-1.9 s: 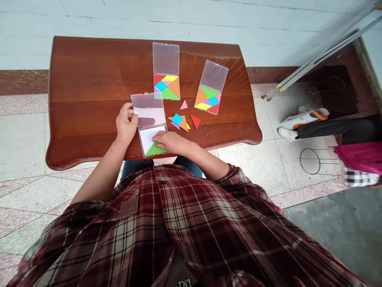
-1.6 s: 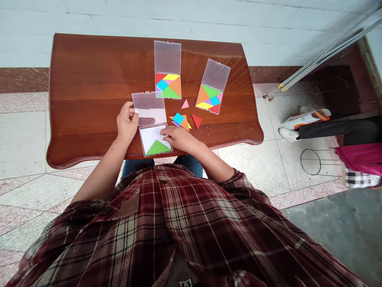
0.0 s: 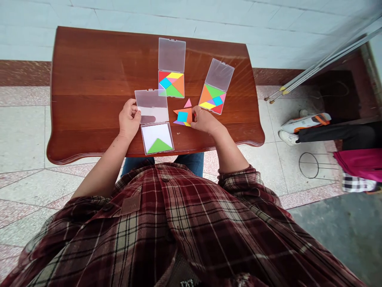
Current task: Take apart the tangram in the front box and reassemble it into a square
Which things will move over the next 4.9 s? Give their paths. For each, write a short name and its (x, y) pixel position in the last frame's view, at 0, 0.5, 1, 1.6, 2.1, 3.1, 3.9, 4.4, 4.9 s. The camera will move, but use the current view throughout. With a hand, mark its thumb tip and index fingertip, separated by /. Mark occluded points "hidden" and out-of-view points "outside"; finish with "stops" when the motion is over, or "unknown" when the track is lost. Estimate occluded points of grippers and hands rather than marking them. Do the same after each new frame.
large orange triangle: (187, 114) (181, 112) (179, 112) (185, 105) (153, 133) (165, 127) (169, 144) (166, 139) (165, 138)
blue square: (182, 116) (175, 121) stops
right hand: (193, 125)/(190, 117) (185, 119)/(185, 104) (181, 119)/(181, 110) (186, 110)/(184, 106) (154, 131)/(155, 124) (168, 123)/(167, 120) (159, 135)/(154, 133) (158, 137)/(156, 132) (158, 129)/(159, 129)

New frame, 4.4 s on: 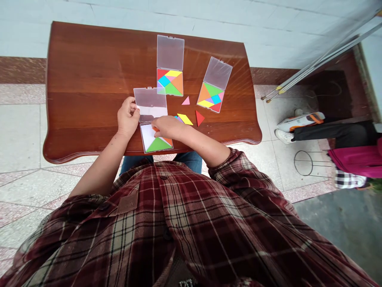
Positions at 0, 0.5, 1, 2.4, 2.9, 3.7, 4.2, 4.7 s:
right hand: (157, 136)/(155, 131) (156, 127)/(157, 127) (165, 128)/(160, 131) (167, 140)/(158, 129) (167, 138)/(160, 130) (168, 138)/(164, 133) (165, 143)/(158, 131) (164, 129)/(166, 128)

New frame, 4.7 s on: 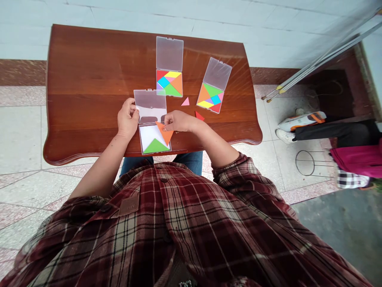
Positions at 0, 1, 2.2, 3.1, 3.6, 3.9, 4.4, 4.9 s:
large orange triangle: (167, 133) (163, 141) (163, 139) stops
right hand: (164, 130)/(166, 129) (156, 134)/(160, 136) (170, 142)/(166, 139) (196, 120)/(200, 115) (201, 121)/(202, 117) (199, 121)/(201, 119) (200, 122)/(202, 118) (204, 121)/(203, 119)

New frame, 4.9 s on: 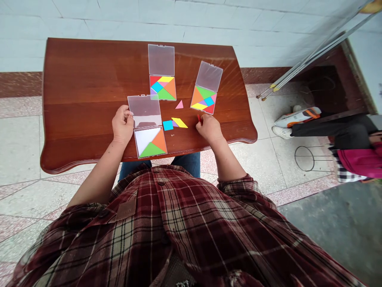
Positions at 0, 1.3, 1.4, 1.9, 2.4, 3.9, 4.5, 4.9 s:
red triangle: (199, 118) (205, 119) (205, 120) (191, 126) (142, 137) (140, 134) stops
right hand: (199, 123)/(198, 121) (203, 124)/(206, 115) (204, 124)/(206, 115) (190, 123)/(192, 120) (143, 131)/(146, 129) (186, 120)/(182, 122) (190, 126)/(188, 124) (181, 126)/(177, 119)

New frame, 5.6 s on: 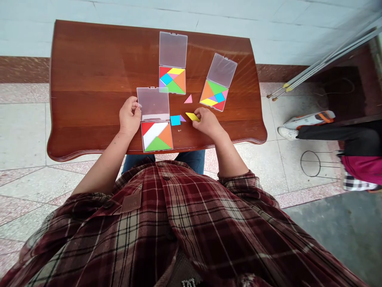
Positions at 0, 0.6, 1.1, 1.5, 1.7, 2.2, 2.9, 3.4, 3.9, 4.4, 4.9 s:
yellow parallelogram: (192, 116) (178, 118) (163, 124) stops
right hand: (195, 123)/(193, 117) (181, 124)/(176, 118) (169, 128)/(163, 122) (166, 129)/(157, 123) (165, 128)/(156, 122) (176, 114)/(168, 112) (163, 127)/(162, 125) (165, 126)/(164, 126) (170, 123)/(167, 124) (194, 114)/(191, 110) (177, 126)/(175, 118)

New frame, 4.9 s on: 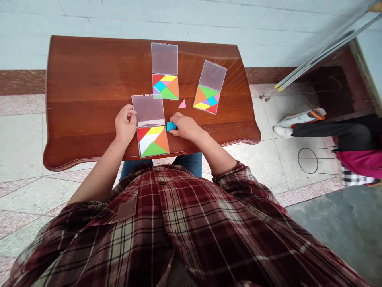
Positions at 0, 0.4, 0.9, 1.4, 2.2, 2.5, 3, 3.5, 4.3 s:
blue square: (171, 126) (173, 124) (148, 143) stops
right hand: (172, 131)/(171, 124) (172, 128)/(171, 122) (152, 146)/(148, 142) (153, 136)/(147, 134) (152, 140)/(149, 140) (145, 146)/(145, 142) (158, 128)/(155, 126) (177, 127)/(173, 124) (173, 128)/(175, 127)

